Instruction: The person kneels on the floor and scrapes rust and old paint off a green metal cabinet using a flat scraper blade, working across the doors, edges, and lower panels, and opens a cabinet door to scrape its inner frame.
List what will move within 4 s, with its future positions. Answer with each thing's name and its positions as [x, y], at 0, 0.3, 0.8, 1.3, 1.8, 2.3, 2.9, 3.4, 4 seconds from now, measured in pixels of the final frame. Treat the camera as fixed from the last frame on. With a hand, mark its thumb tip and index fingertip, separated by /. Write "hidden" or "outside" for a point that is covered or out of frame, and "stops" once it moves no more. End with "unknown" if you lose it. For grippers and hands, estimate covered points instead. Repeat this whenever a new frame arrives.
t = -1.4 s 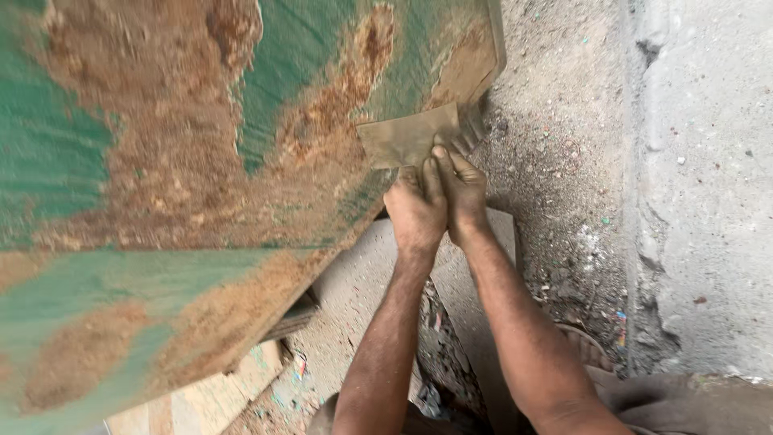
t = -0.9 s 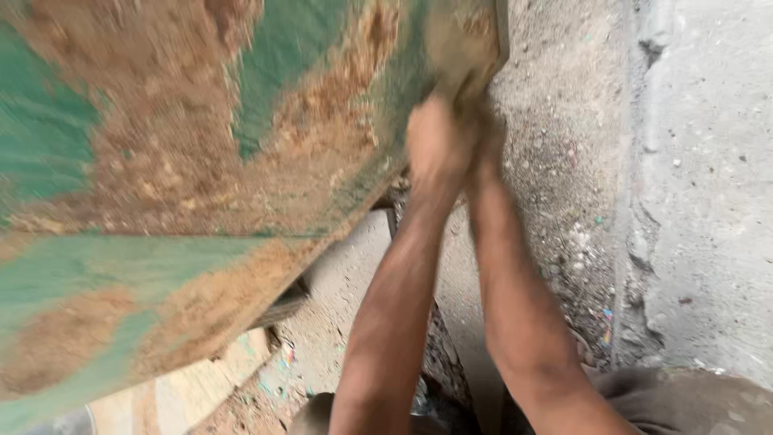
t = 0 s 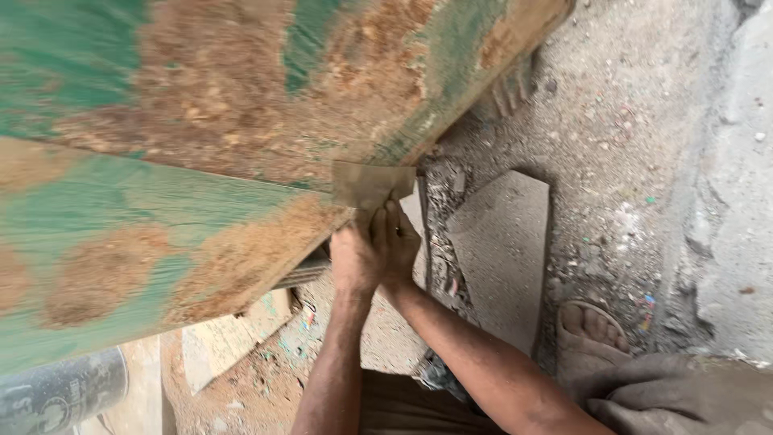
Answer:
flat metal scraper blade: [373, 186] [473, 78] [506, 43] [382, 211] [410, 193] [409, 180] [396, 184] [411, 183] [413, 182]
left hand: [396, 203]/[386, 200] [454, 150]/[451, 155] [492, 95]/[488, 94] [394, 222]/[408, 227] [414, 220]/[425, 221] [416, 192]/[428, 191] [401, 193]/[401, 189] [412, 194]/[409, 185] [413, 186]/[416, 185]
right hand: [385, 208]/[368, 200] [458, 120]/[439, 120] [497, 69]/[473, 76] [412, 230]/[441, 212] [441, 227]/[452, 207] [431, 176]/[438, 172] [412, 155]/[422, 153] [427, 144]/[437, 141] [429, 148]/[438, 147]

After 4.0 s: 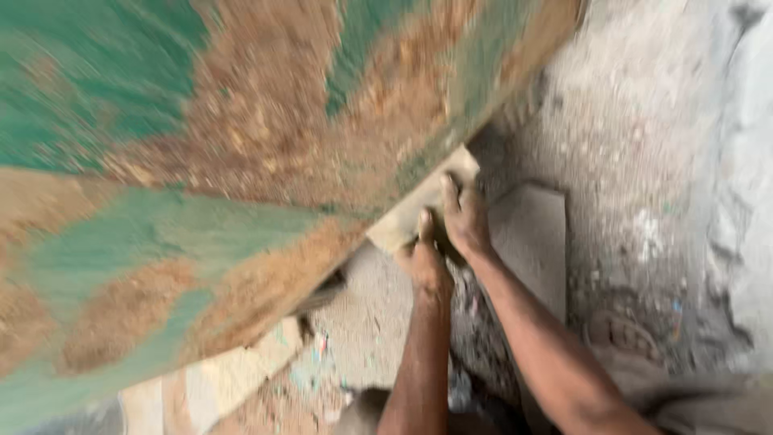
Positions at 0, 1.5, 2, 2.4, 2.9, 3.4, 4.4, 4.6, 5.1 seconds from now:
flat metal scraper blade: [424, 202] [429, 212] [431, 152] [419, 104] [399, 75] outside [379, 132] [383, 233] outside
left hand: [425, 206]/[427, 205] [419, 214]/[414, 215] [406, 195]/[411, 200] [379, 160]/[391, 156] [347, 102]/[370, 92] [359, 35]/[384, 38] [263, 68]/[316, 106] [270, 227]/[338, 315] outside
right hand: [440, 167]/[446, 166] [430, 220]/[422, 212] [426, 198]/[431, 197] [419, 163]/[426, 144] [382, 107]/[398, 76] [465, 29]/outside [448, 231]/[469, 160] outside/[501, 276] unknown

